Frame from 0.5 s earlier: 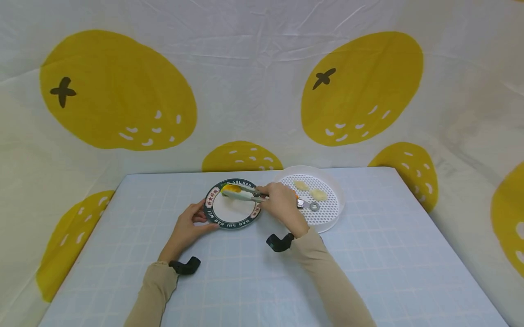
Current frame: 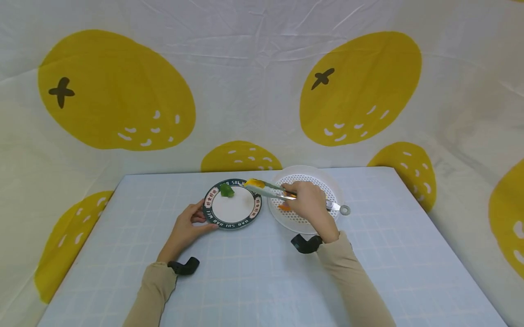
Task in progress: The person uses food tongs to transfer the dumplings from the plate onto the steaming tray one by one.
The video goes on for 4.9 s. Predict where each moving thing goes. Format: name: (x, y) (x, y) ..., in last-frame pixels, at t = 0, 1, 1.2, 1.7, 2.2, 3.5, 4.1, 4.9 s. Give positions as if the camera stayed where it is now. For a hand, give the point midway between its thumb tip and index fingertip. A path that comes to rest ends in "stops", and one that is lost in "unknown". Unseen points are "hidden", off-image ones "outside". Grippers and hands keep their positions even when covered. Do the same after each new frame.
green-tipped metal food tongs: (286, 194) (342, 209) (342, 210) (341, 212) (343, 212) (265, 194) (248, 198) (251, 195)
bright yellow dumpling: (255, 183) (309, 195) (311, 199) (311, 204) stops
right hand: (283, 195) (340, 210) (340, 211) (341, 213) (341, 213) (263, 195) (246, 197) (251, 196)

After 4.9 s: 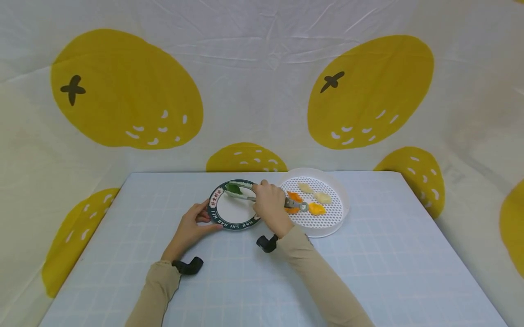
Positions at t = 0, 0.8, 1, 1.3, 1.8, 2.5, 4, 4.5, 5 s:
green-tipped metal food tongs: (256, 196) (258, 191) (258, 192) (259, 195) (255, 199) (259, 197) (293, 190) (335, 200) (347, 213)
green dumpling: (234, 189) (235, 189) (236, 188) (234, 188) (233, 193) (238, 190) (259, 179) (297, 188) (310, 210)
right hand: (255, 197) (257, 196) (259, 196) (259, 196) (253, 199) (259, 195) (289, 192) (330, 201) (344, 216)

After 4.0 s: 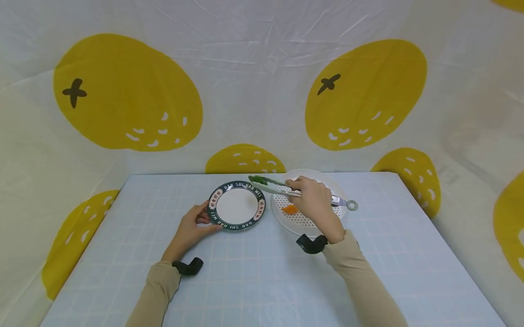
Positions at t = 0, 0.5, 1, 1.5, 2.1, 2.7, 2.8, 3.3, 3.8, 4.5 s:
green-tipped metal food tongs: (291, 190) (333, 200) (344, 212) (345, 212) (347, 214) (349, 212) (350, 210) (334, 203) (289, 215) (269, 240)
green dumpling: (258, 180) (295, 189) (308, 210) (310, 214) (310, 217) (310, 222) stops
right hand: (288, 192) (328, 200) (342, 215) (342, 217) (343, 219) (344, 216) (343, 214) (326, 204) (282, 215) (265, 238)

